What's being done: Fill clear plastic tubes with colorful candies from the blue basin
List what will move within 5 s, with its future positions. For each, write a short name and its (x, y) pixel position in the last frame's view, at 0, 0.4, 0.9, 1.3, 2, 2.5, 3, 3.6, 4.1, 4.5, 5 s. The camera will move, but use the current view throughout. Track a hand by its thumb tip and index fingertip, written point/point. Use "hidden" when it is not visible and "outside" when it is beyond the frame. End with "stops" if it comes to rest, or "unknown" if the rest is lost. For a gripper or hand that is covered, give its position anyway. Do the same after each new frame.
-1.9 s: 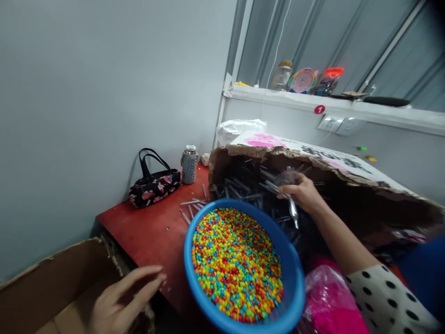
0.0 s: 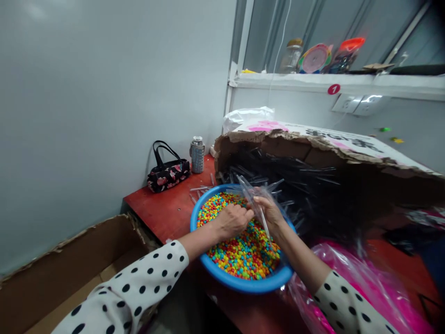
bunch of clear plastic tubes: (256, 200) (257, 194) (249, 197) (240, 196) (252, 201) (246, 215) (242, 215) (248, 202) (248, 203) (251, 206) (252, 209)
second bunch of clear plastic tubes: hidden hidden hidden hidden hidden hidden hidden hidden hidden (225, 190) (236, 208)
left hand: (245, 220)/(246, 219) (238, 210)/(239, 209) (245, 190)/(241, 197) (227, 186)/(227, 190) (240, 204)/(241, 207) (243, 205)/(244, 213) (231, 207)/(234, 208) (246, 209)/(242, 201) (255, 197)/(247, 187) (238, 196)/(232, 189) (239, 212)/(241, 205)

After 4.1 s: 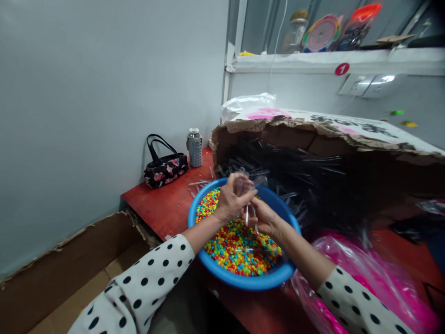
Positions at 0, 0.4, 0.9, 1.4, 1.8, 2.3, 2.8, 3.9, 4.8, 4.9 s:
bunch of clear plastic tubes: (248, 197) (252, 199) (252, 203) (252, 218) (265, 237) (266, 216) (255, 209) (249, 201) (249, 218) (244, 216)
second bunch of clear plastic tubes: hidden (223, 183) (235, 203) (220, 199) (209, 196) (200, 197) (195, 196) stops
left hand: (255, 191)/(247, 180) (237, 190)/(230, 182) (238, 206)/(240, 200) (250, 216)/(253, 206) (223, 197)/(217, 187) (215, 197)/(210, 190) (209, 197)/(204, 189) stops
right hand: (243, 194)/(242, 205) (246, 189)/(239, 198) (256, 180)/(240, 189) unknown

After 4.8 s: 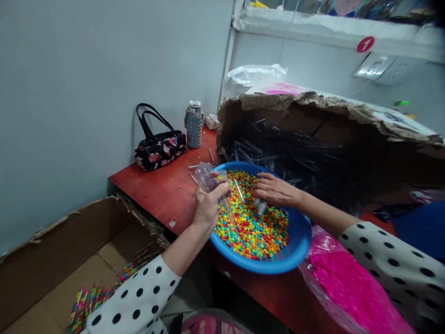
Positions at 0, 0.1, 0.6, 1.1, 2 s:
bunch of clear plastic tubes: (261, 204) (255, 203) (270, 181) (370, 297) (344, 288)
second bunch of clear plastic tubes: (209, 181) (210, 182) (216, 183) (339, 277) hidden
left hand: (229, 183)/(218, 175) (229, 183)/(218, 174) (241, 189)/(229, 176) (373, 304)/(353, 273) (369, 317)/(349, 274)
right hand: (258, 196)/(252, 197) (253, 195)/(244, 196) (263, 189)/(262, 183) (353, 304)/(351, 281) (339, 300)/(339, 271)

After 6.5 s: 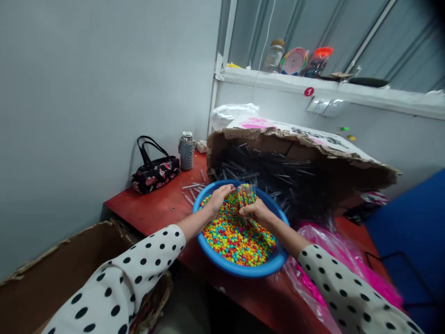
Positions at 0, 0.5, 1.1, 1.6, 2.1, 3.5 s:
left hand: (229, 188)/(234, 186) (234, 197)/(236, 194) (243, 200)/(242, 200) (235, 188)/(233, 191) (238, 198)/(236, 194) (243, 194)/(239, 197)

